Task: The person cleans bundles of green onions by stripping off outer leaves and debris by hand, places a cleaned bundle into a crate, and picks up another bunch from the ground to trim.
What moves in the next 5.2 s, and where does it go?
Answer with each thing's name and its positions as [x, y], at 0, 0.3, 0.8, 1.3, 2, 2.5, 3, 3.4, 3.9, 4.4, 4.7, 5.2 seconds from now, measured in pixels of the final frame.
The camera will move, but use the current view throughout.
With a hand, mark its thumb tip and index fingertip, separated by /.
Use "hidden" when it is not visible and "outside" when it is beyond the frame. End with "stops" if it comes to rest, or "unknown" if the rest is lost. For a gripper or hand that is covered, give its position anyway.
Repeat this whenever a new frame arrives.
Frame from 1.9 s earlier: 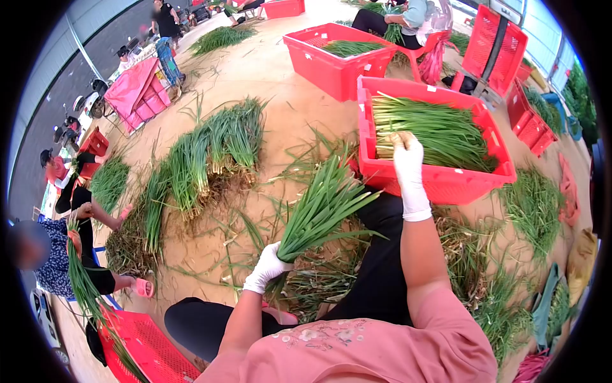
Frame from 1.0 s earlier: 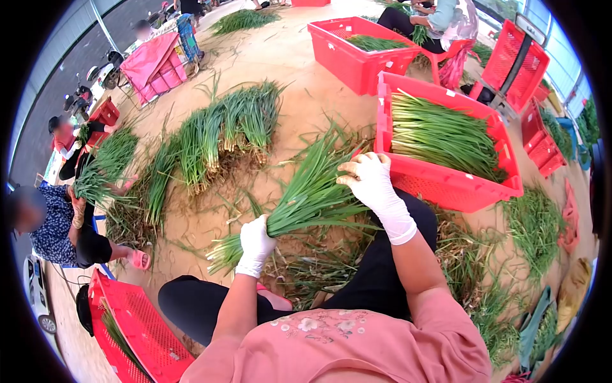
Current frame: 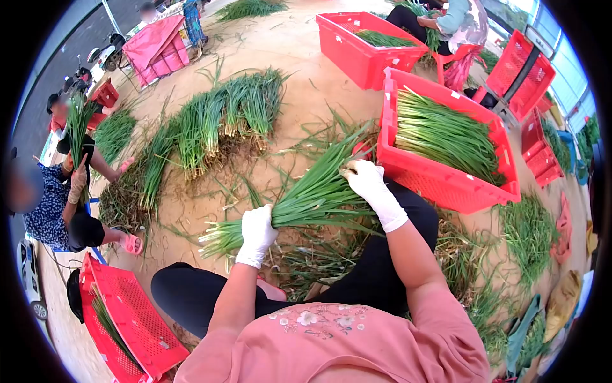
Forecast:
bundle of green onions: [301, 202] [302, 203] [301, 203] [300, 202] [292, 190] [295, 194] [299, 198] [273, 182] [278, 185] [284, 163] [287, 169] [255, 164]
right hand: [343, 172]/[346, 170] [338, 185]/[338, 183] [358, 162]/[356, 160] [357, 167]/[361, 156] [393, 140]/[383, 138] [378, 134]/[379, 138] [377, 135]/[378, 136] [346, 187]/[338, 171] [351, 160]/[344, 161] [299, 203]/[300, 191] [302, 180]/[311, 175] [296, 231]/[311, 191]

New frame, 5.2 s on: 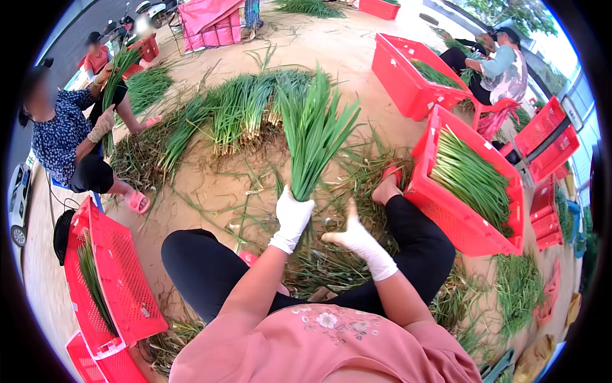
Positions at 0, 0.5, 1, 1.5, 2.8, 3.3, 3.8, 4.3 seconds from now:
bundle of green onions: [308, 158] [326, 177] [316, 179] [320, 174] [337, 187] [338, 181] stops
left hand: [313, 201]/[301, 188] [339, 212]/[300, 184] [317, 204]/[326, 189] [327, 208]/[331, 188] [337, 226]/[341, 206] [338, 223]/[342, 204] [337, 222]/[340, 202] [338, 224]/[344, 206]
right hand: [330, 233]/[353, 199] [328, 236]/[322, 218] [333, 241]/[320, 223] [334, 226]/[330, 200] [368, 176]/[372, 169] [365, 177]/[371, 173] [384, 177]/[388, 177] [367, 179]/[368, 170]

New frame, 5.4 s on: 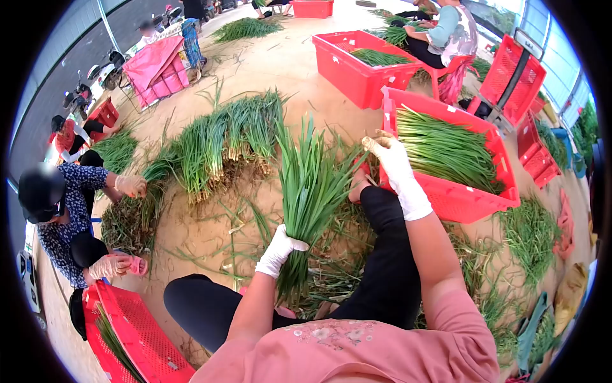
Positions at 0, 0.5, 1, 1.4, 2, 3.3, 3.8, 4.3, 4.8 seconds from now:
bundle of green onions: [306, 206] [316, 202] [319, 200] [279, 194] [289, 169] [323, 184] [308, 179] [299, 210] [285, 213]
left hand: [306, 249]/[308, 230] [313, 249]/[317, 234] [320, 244]/[326, 223] [293, 231]/[293, 213] [303, 193]/[294, 182] [333, 267]/[316, 244] [314, 252]/[313, 237] [303, 272]/[317, 253] [299, 269]/[302, 251]
right hand: [361, 146]/[366, 144] [350, 155]/[351, 146] [361, 154]/[363, 152] [373, 156]/[376, 158] [288, 196]/[281, 191] [322, 182]/[319, 182] [334, 202]/[310, 203] [316, 240]/[296, 229] [315, 224]/[292, 224]

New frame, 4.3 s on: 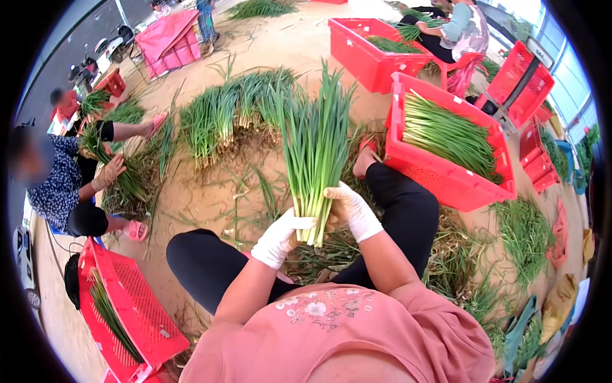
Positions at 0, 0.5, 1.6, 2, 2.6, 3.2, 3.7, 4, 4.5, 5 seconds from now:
bundle of green onions: [314, 163] [301, 168] [293, 130] [305, 141] [320, 148] [316, 108] [466, 152] [472, 122] [449, 123] [443, 125]
left hand: [314, 221]/[326, 208] [309, 222]/[311, 206] [325, 181]/[312, 164] [318, 189]/[312, 174] [312, 174]/[308, 160] [360, 124]/[355, 113] [462, 110]/[427, 68] [282, 155]/[274, 151] [261, 198]/[256, 199] [279, 241]/[275, 240]
right hand: [329, 191]/[308, 183] [328, 178]/[304, 180] [292, 218]/[299, 190] [342, 186]/[341, 171] [451, 143]/[444, 143] [344, 163]/[337, 135] [483, 137]/[480, 123] [494, 108]/[491, 106] [449, 110]/[456, 114] [409, 103]/[413, 98]

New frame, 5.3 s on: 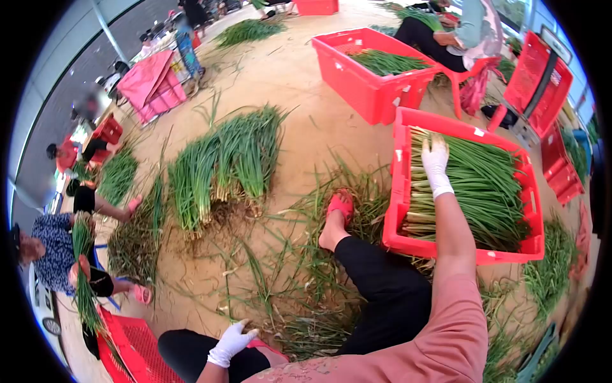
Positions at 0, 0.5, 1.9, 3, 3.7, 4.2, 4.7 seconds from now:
bundle of green onions: hidden [238, 166] [211, 180] [236, 314] [197, 266] [207, 264] [177, 306]
left hand: [257, 332]/[249, 322] [225, 311]/[214, 292] [224, 320]/[217, 303] [250, 349]/[260, 334] [240, 321]/[231, 295] [242, 293]/[226, 280] [154, 299]/[157, 293]
right hand: [421, 141]/[428, 134] [250, 211]/[275, 185] [195, 202]/[192, 207] [278, 289]/[275, 287] [237, 320]/[229, 285] [255, 308]/[252, 272] [271, 283]/[275, 275]

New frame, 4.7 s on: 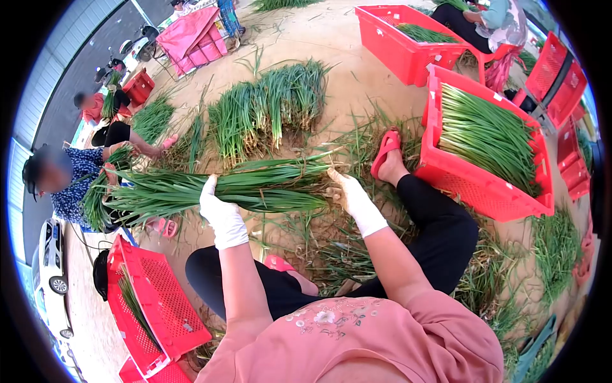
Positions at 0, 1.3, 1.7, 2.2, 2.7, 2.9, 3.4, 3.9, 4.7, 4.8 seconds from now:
bundle of green onions: [234, 189] [237, 203] [241, 206] [238, 210] [231, 209] [237, 208] [237, 205] [230, 203] [220, 202] [221, 201]
left hand: [211, 179]/[214, 175] [200, 205]/[198, 198] [204, 205]/[209, 201] [206, 204]/[212, 202] [220, 201]/[222, 197] [234, 201]/[236, 195] [208, 204]/[210, 194] [193, 203]/[197, 193] [201, 195]/[201, 187] [200, 195]/[200, 187]
right hand: [330, 174]/[330, 174] [350, 171]/[348, 177] [324, 184]/[330, 176] [348, 176]/[352, 175] [336, 179]/[332, 188] [308, 192]/[307, 200] [426, 160]/[422, 176] [375, 199]/[377, 190] [331, 192]/[334, 190] [333, 190]/[332, 191]

